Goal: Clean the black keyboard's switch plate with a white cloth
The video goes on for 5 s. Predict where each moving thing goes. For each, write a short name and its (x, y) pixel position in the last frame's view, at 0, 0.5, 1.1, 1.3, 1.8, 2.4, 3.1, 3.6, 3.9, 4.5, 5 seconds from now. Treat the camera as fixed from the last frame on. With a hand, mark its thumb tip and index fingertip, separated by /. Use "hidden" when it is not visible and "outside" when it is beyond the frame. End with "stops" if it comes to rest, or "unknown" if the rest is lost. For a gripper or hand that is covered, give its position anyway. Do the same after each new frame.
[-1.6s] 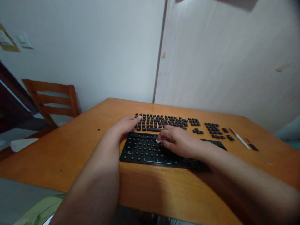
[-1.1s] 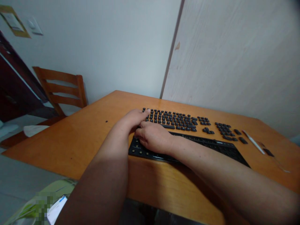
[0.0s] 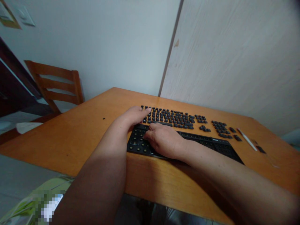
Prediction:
white cloth: hidden hidden hidden hidden (184, 144) (193, 146) (200, 146) (204, 141) (200, 141) (196, 142) (197, 135)
left hand: (152, 110)/(145, 120) (153, 111)/(146, 120) (153, 111)/(146, 120) (153, 111)/(145, 120) (154, 112)/(145, 121) (154, 113)/(145, 122) (155, 115)/(145, 122) (174, 117)/(171, 121) (182, 125)/(184, 124) (186, 127)/(184, 126) (189, 121)/(182, 120)
right hand: (151, 139)/(150, 142) (159, 141)/(157, 143) (175, 144)/(169, 144) (180, 145)/(174, 145) (191, 145)/(185, 147) (202, 147)/(194, 148) (208, 146)/(200, 147) (197, 128)/(194, 128) (194, 128)/(190, 129) (190, 127)/(188, 130) (196, 119)/(193, 125)

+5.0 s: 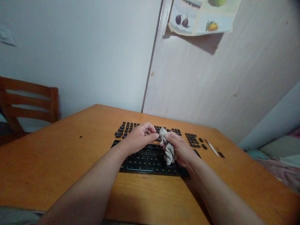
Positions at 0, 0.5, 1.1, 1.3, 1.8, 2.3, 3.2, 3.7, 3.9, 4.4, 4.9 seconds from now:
white cloth: (167, 148) (169, 147) (166, 147) (167, 148) (171, 150) (168, 156) (169, 148) (163, 141) (162, 143) (159, 147) (154, 155)
left hand: (159, 136)/(155, 135) (159, 133)/(155, 134) (157, 127)/(153, 128) (157, 129)/(153, 130) (165, 138)/(161, 133) (163, 138)/(158, 138) (165, 142)/(165, 137) (161, 139)/(155, 136) (160, 140)/(153, 137) (126, 123)/(124, 123) (122, 130)/(121, 130)
right hand: (165, 134)/(165, 139) (166, 134)/(167, 136) (162, 139)/(162, 140) (164, 139)/(165, 141) (168, 137)/(165, 137) (163, 141)/(162, 140) (169, 140)/(168, 130) unknown

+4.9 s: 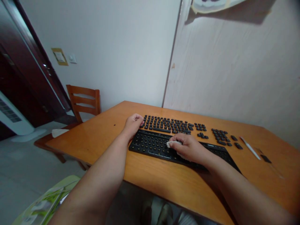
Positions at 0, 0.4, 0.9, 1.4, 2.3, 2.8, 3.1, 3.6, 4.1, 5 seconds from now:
white cloth: (172, 144) (157, 146) (140, 147) (146, 149) (162, 153) (173, 155) (176, 155) (188, 157) (179, 158) (180, 158)
left hand: (143, 120)/(142, 121) (146, 122)/(145, 123) (147, 122)/(146, 126) stops
right hand: (170, 144)/(170, 147) (157, 147)/(155, 148) (143, 147)/(142, 148) (150, 150)/(148, 152) (166, 154)/(165, 155) (176, 157)/(174, 158) (181, 158)/(177, 158) (192, 159)/(189, 160) (182, 160)/(179, 161) (184, 160)/(180, 161)

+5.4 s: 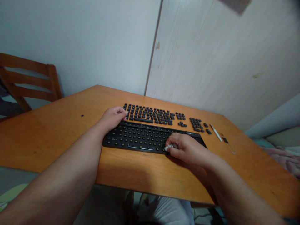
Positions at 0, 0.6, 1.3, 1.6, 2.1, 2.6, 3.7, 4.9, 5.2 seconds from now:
white cloth: (169, 148) (176, 145) (179, 135) (175, 134) (179, 144) (180, 145) (178, 146) (155, 140) (147, 139)
left hand: (128, 113)/(125, 117) (129, 113)/(126, 117) (129, 113)/(125, 117) (128, 113)/(125, 117) (128, 113)/(125, 117) (128, 113)/(125, 117) (129, 113)/(126, 118) (124, 103)/(126, 112) (123, 102)/(127, 112)
right hand: (173, 150)/(169, 150) (178, 147)/(176, 148) (180, 136)/(180, 137) (176, 134)/(176, 134) (181, 146)/(180, 147) (182, 148)/(181, 149) (182, 149)/(179, 148) (156, 141)/(157, 141) (149, 139)/(149, 140)

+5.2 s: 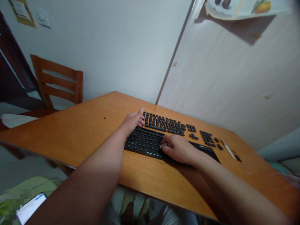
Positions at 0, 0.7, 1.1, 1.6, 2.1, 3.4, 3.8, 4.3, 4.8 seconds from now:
white cloth: (162, 146) (144, 142) (136, 139) (140, 138) (144, 137) (150, 140) (158, 143) (168, 145) (178, 147)
left hand: (143, 110)/(144, 119) (139, 107)/(144, 119) (138, 107)/(144, 119) (136, 106)/(144, 119) stops
right hand: (165, 147)/(164, 148) (147, 143)/(147, 143) (137, 141)/(138, 141) (135, 138)/(135, 140) (146, 137)/(147, 138) (152, 141)/(153, 141) (160, 143)/(161, 143) (170, 146)/(170, 145) (179, 148)/(180, 148)

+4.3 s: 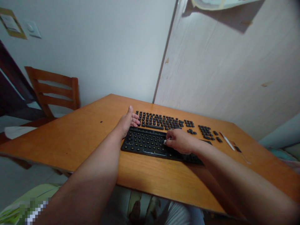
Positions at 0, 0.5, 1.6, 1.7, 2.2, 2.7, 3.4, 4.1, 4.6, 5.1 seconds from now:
white cloth: (165, 142) (176, 144) (171, 138) (171, 139) (175, 145) (177, 149) (180, 155) (167, 138) (170, 141) (171, 146)
left hand: (130, 106)/(138, 119) (130, 106)/(138, 118) (132, 107)/(138, 119) (132, 107)/(138, 119) (133, 107)/(139, 119) (133, 107)/(139, 119) (133, 107)/(139, 119) (134, 108)/(139, 119) (135, 108)/(139, 119) (137, 109)/(140, 120)
right hand: (167, 143)/(168, 143) (177, 145)/(178, 144) (175, 139)/(172, 139) (175, 141)/(172, 140) (179, 147)/(176, 146) (183, 152)/(180, 152) (185, 157)/(182, 158) (171, 140)/(168, 139) (173, 143)/(171, 143) (175, 148)/(173, 148)

